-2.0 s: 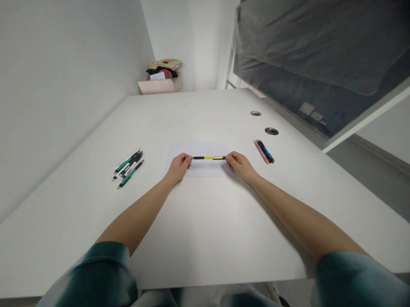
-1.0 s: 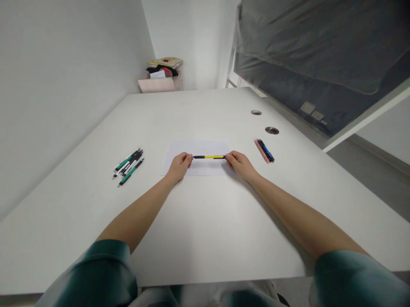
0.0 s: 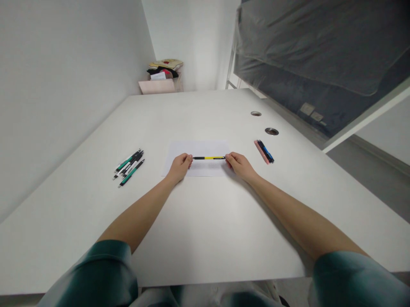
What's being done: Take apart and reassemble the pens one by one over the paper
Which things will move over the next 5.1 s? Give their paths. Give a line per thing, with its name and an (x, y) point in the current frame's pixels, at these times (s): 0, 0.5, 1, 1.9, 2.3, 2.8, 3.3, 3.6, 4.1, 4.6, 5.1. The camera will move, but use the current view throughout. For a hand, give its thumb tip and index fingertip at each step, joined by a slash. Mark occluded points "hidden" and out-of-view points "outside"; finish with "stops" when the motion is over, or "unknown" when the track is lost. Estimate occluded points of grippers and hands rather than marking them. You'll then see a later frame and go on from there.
yellow and black pen: (209, 158) (209, 158) (209, 158) (210, 157) (214, 162) (217, 165) stops
left hand: (193, 155)/(191, 163) (193, 155)/(191, 163) (193, 155)/(191, 164) (193, 157)/(192, 160) (197, 165)/(199, 163) (201, 164)/(202, 167) (200, 162)/(198, 171) (200, 165)/(201, 165) stops
right hand: (226, 155)/(229, 165) (225, 155)/(229, 165) (225, 155)/(229, 165) (225, 156)/(226, 160) (222, 165)/(218, 159) (217, 167)/(216, 167) stops

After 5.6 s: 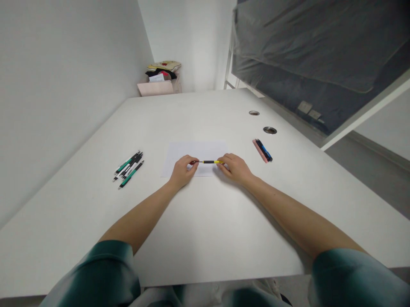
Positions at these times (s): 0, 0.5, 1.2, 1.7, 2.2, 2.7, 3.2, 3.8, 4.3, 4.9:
yellow and black pen: (217, 162) (228, 152) (215, 161) stops
thin ink refill: (200, 162) (202, 160) (210, 165) (216, 165) stops
left hand: (197, 163)/(199, 163) (193, 162)/(196, 161) (199, 165)/(201, 166) (196, 164)/(198, 164) (207, 170)/(209, 170) (197, 166)/(198, 167) (198, 168)/(196, 160) (199, 171)/(192, 159) (199, 171)/(192, 159) (201, 172)/(199, 157)
right hand: (218, 165)/(216, 164) (233, 155)/(230, 152) (220, 165)/(217, 161) (220, 166)/(219, 167) (211, 169)/(209, 170) (215, 169)/(214, 171) (217, 167)/(216, 162) (220, 169)/(222, 157) stops

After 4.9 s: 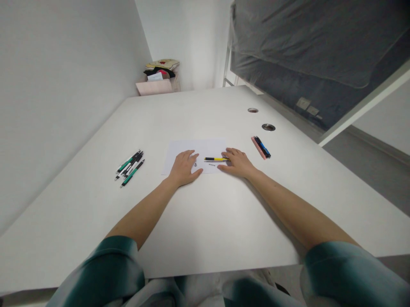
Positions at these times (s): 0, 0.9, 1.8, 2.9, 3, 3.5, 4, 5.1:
small pen tip cone: (195, 165) hidden hidden hidden hidden (195, 166) (202, 165) (208, 164)
small pen spring: (212, 165) (206, 167) (203, 168) hidden hidden hidden hidden hidden
left hand: (201, 170)/(199, 156) (203, 170)/(205, 169) (200, 168)/(202, 170) (204, 168)/(205, 168) (204, 168)/(206, 169) (198, 167)/(197, 164) (201, 167)/(203, 166) (207, 166)/(211, 165)
right hand: (219, 167)/(221, 155) (217, 167)/(214, 164) (217, 165)/(213, 167) stops

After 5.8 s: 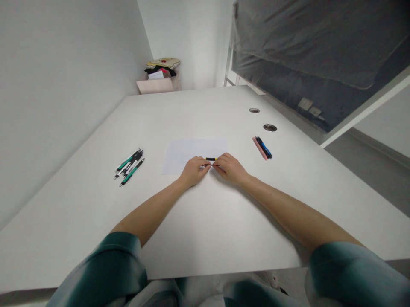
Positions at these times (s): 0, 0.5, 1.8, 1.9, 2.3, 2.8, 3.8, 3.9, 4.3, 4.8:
thin ink refill: (212, 165) (202, 160) (202, 159) (202, 160) hidden hidden hidden hidden hidden hidden
left hand: (209, 166)/(212, 167) (200, 162)/(202, 162) (196, 161)/(198, 161) (198, 162)/(201, 162) (203, 163)/(205, 162) stops
right hand: (215, 166)/(212, 169) (222, 156)/(219, 157) (223, 161)/(219, 160) (220, 163)/(216, 162) (220, 163)/(216, 161) (221, 162)/(219, 160) (218, 162)/(216, 163) stops

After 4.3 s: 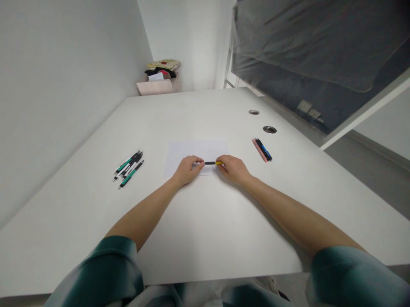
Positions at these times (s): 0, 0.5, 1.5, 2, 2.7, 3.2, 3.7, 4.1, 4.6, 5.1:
yellow and black pen: (217, 163) (217, 163) (217, 164) (216, 162) (218, 156) (216, 156) (227, 161) (244, 154) (239, 154) (247, 154)
right hand: (219, 164)/(216, 163) (217, 167)/(214, 163) (219, 166)/(216, 165) (218, 164)/(215, 163) (226, 152)/(222, 153) (232, 150)/(224, 153) (216, 162)/(211, 163) (229, 154)/(232, 154) (228, 157)/(232, 161) (228, 152)/(232, 155)

